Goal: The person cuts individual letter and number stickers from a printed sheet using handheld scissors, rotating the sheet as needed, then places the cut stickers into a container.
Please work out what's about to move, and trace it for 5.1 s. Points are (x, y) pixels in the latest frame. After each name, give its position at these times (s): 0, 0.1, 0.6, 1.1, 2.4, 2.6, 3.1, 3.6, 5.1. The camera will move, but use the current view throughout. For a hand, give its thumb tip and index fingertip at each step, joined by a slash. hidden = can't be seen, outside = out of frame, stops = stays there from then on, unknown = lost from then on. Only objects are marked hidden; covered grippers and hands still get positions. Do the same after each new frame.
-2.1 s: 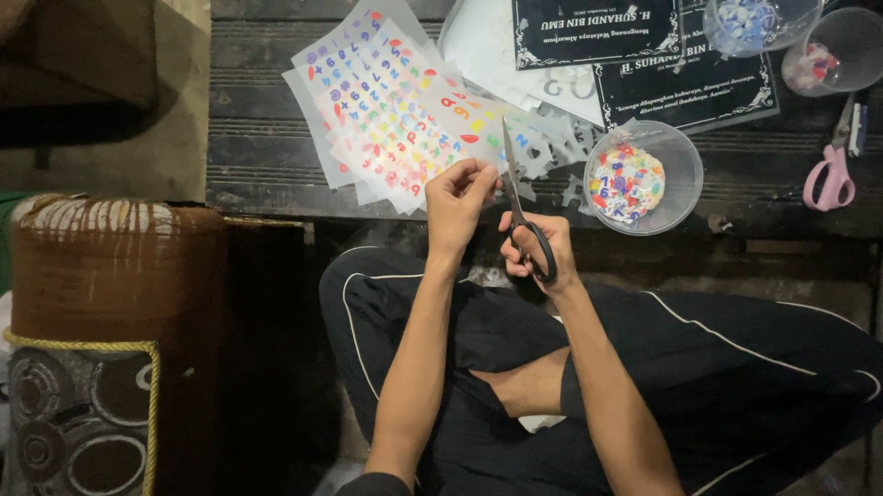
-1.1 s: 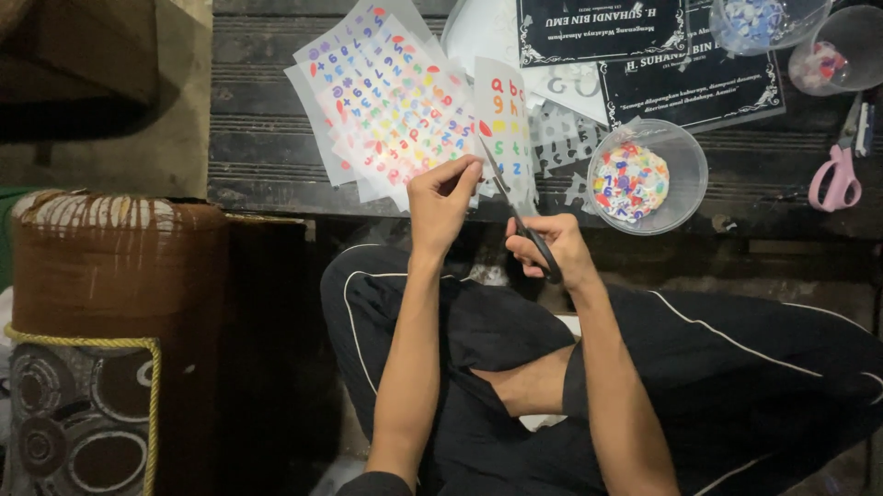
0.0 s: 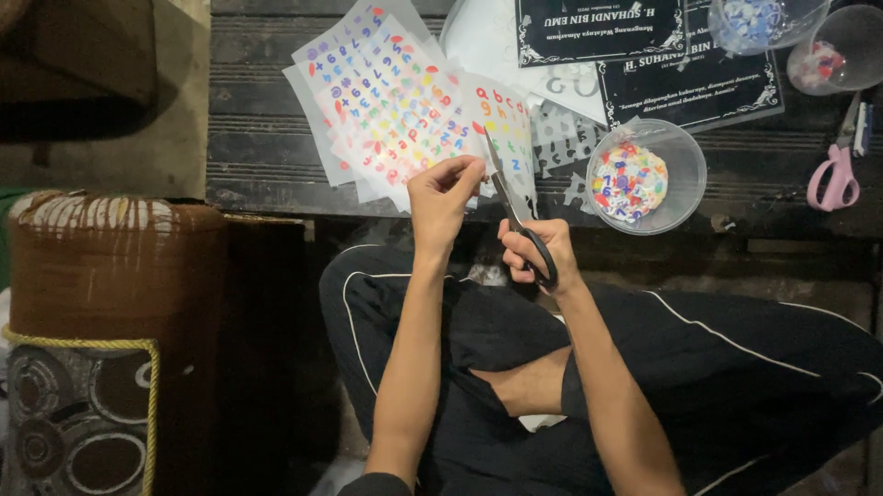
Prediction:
black-handled scissors: (512, 211) (513, 211) (511, 217) (513, 213) (522, 214) (523, 209) (513, 221) (517, 217) (639, 178)
translucent sheet of large colourful alphabet stickers: (499, 135) (500, 136) (505, 135) (500, 133) (477, 145) (474, 142) (470, 181) (472, 196) (518, 149)
left hand: (483, 165)/(483, 160) (483, 166)/(483, 163) (491, 169)/(493, 170) (496, 172)/(499, 173) (509, 175)/(499, 170) (507, 216)/(501, 231) (472, 176)/(457, 122) (481, 170)/(469, 143) (533, 223)/(525, 264)
right hand: (504, 232)/(501, 237) (502, 233)/(502, 239) (491, 239)/(505, 229) (493, 235)/(506, 228) (500, 228)/(511, 224) (504, 234)/(510, 225) (506, 253)/(507, 243) (511, 249)/(509, 247) (573, 183)/(608, 177)

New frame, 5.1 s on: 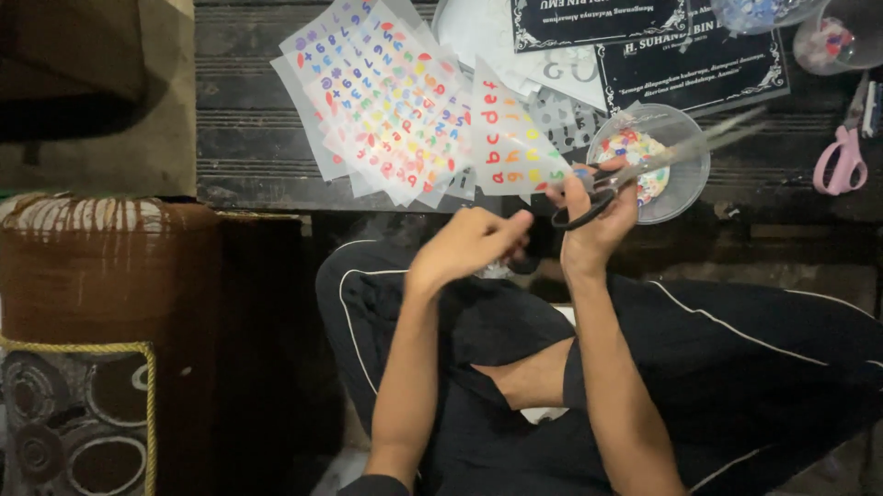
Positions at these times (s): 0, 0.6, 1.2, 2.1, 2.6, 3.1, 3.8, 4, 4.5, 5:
black-handled scissors: (637, 168) (585, 177) (544, 231) (521, 210) (531, 203) (537, 202) (566, 195) (568, 199) (573, 200) (572, 205)
translucent sheet of large colourful alphabet stickers: (513, 141) (471, 123) (462, 109) (468, 134) (478, 138) (483, 145) (521, 153) (529, 158) (531, 165) (528, 171)
left hand: (529, 216)/(522, 259) (502, 165)/(504, 179) (482, 155)/(471, 167) (498, 161)/(495, 179) (513, 170)/(497, 170) (501, 168)/(485, 160) (525, 195)/(515, 187) (543, 208)/(521, 175) (543, 217)/(523, 181) (544, 218)/(529, 187)
right hand: (570, 174)/(606, 168) (529, 201)/(555, 181) (551, 275)/(542, 248) (513, 244)/(506, 227) (516, 232)/(510, 225) (521, 228)/(516, 223) (545, 212)/(537, 228) (548, 214)/(542, 231) (534, 216)/(546, 238) (524, 218)/(537, 230)

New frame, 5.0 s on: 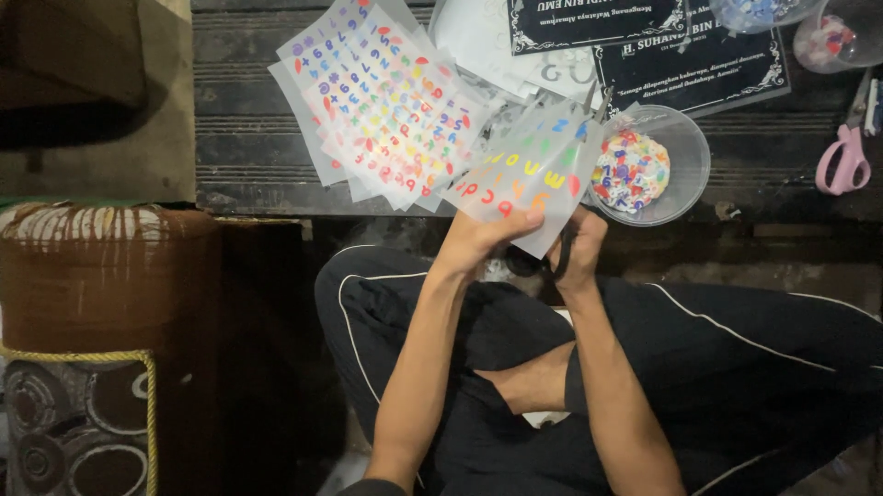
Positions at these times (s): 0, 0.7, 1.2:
translucent sheet of large colourful alphabet stickers: (527, 171) (525, 172) (464, 179)
left hand: (544, 218)/(529, 187) (544, 222)/(525, 191) (479, 219)/(480, 197)
right hand: (524, 217)/(537, 230) (540, 219)/(556, 243) (553, 236)/(547, 226)

